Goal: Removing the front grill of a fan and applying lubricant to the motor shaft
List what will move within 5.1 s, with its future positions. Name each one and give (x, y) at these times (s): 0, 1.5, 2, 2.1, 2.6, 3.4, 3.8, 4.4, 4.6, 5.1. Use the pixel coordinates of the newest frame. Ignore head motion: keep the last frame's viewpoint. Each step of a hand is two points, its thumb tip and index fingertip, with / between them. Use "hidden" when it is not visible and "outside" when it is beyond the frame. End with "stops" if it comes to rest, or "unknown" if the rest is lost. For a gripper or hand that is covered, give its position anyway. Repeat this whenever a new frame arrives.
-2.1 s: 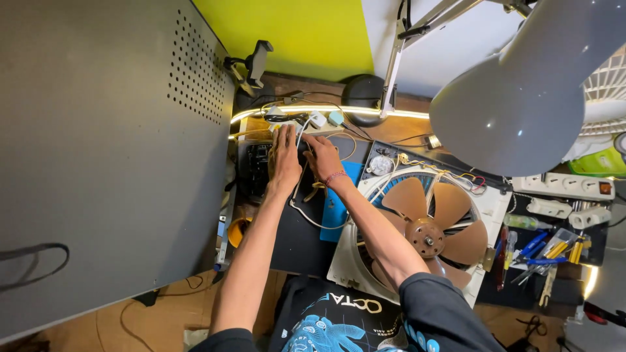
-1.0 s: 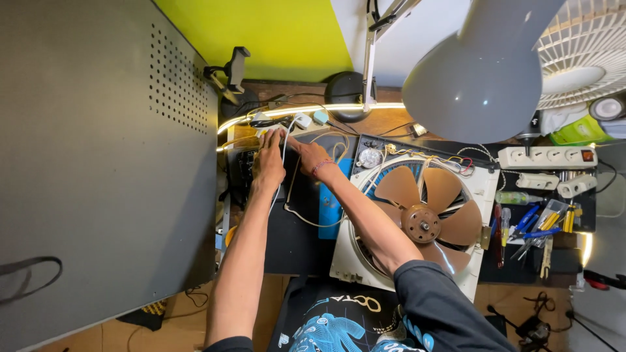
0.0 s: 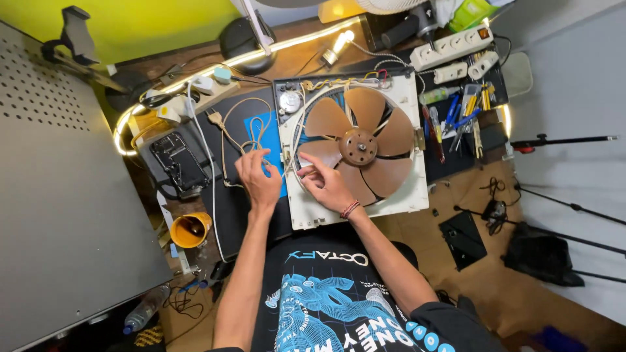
blue lubricant spray can with red cap and straw: hidden outside outside outside outside (579, 94) (466, 158) (422, 188) (415, 200) (401, 227)
left hand: (264, 168)/(266, 151) (508, 118)/(513, 113) (493, 125)/(491, 129) (495, 120)/(492, 124) (496, 125)/(492, 130) (508, 116)/(504, 118) (441, 126)/(450, 122) (398, 151)/(407, 147) (394, 149)/(402, 145) (371, 158)/(384, 162)
right hand: (304, 181)/(300, 154) (573, 13)/outside outside outside outside (584, 83)/(590, 50) (481, 132)/(470, 111) (408, 185)/(438, 152) (403, 200)/(422, 170) (388, 223)/(401, 201)

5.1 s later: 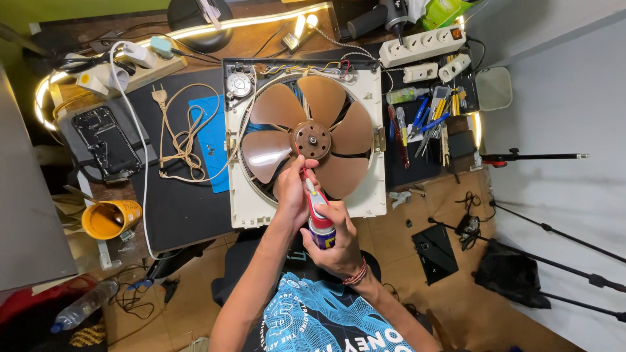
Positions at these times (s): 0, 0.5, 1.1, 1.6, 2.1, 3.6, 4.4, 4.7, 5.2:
blue lubricant spray can with red cap and straw: (324, 236) (332, 234) (337, 236) (339, 231) (341, 222) stops
left hand: (302, 155)/(317, 161) (322, 159)/(333, 165) (328, 164)/(338, 169) (325, 163)/(336, 168) (325, 156)/(337, 160) stops
right hand: (304, 230)/(316, 205) (314, 226)/(331, 205) (320, 228)/(341, 208) (321, 221)/(345, 204) (324, 212)/(350, 193) stops

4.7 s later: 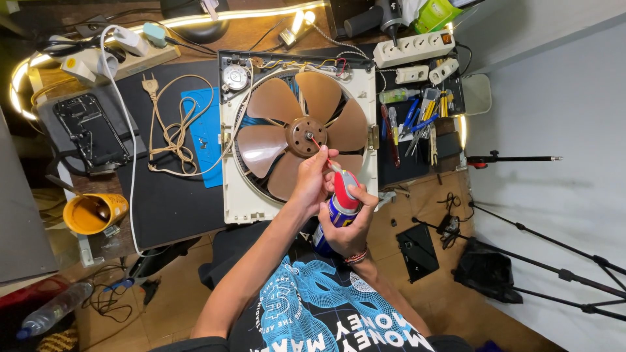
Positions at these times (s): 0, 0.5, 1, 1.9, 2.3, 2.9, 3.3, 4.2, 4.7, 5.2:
right hand: (324, 206)/(353, 189) (324, 206)/(351, 190) (323, 204)/(349, 188) (324, 201)/(347, 181) (323, 202)/(343, 181) (323, 213)/(337, 183) (324, 215)/(337, 183) (321, 213)/(333, 185) stops

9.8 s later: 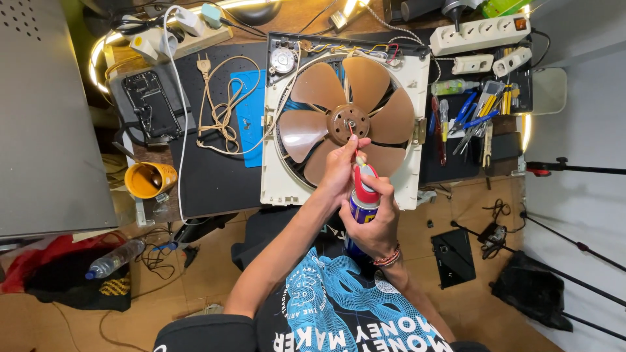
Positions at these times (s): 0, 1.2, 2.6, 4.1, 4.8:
blue lubricant spray can with red cap and straw: (363, 212) (368, 212) (362, 208) (389, 178) (386, 170)
left hand: (355, 135)/(369, 140) (361, 136)/(372, 142) (353, 133)/(365, 138) (354, 113)/(368, 115) (354, 108)/(369, 112)
right hand: (347, 202)/(365, 177) (355, 202)/(375, 176) (349, 199)/(365, 173) (359, 149)/(373, 107) (358, 141)/(371, 98)

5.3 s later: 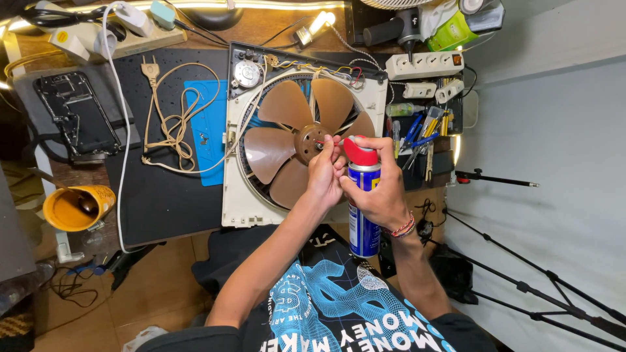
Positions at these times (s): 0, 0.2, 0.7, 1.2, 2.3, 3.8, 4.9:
blue lubricant spray can with red cap and straw: (364, 199) (363, 200) (371, 200) (384, 198) (390, 212) (367, 227) (366, 227)
left hand: (328, 135)/(341, 138) (328, 135)/(341, 137) (330, 135)/(343, 139) (331, 135)/(344, 138) (342, 142)/(353, 147) (337, 158)/(346, 163) (339, 157)/(348, 161)
right hand: (345, 177)/(359, 137) (343, 178)/(358, 137) (348, 177)/(358, 136) (351, 172)/(353, 128) (369, 191)/(379, 151) (356, 221)/(373, 192) (355, 221)/(374, 192)

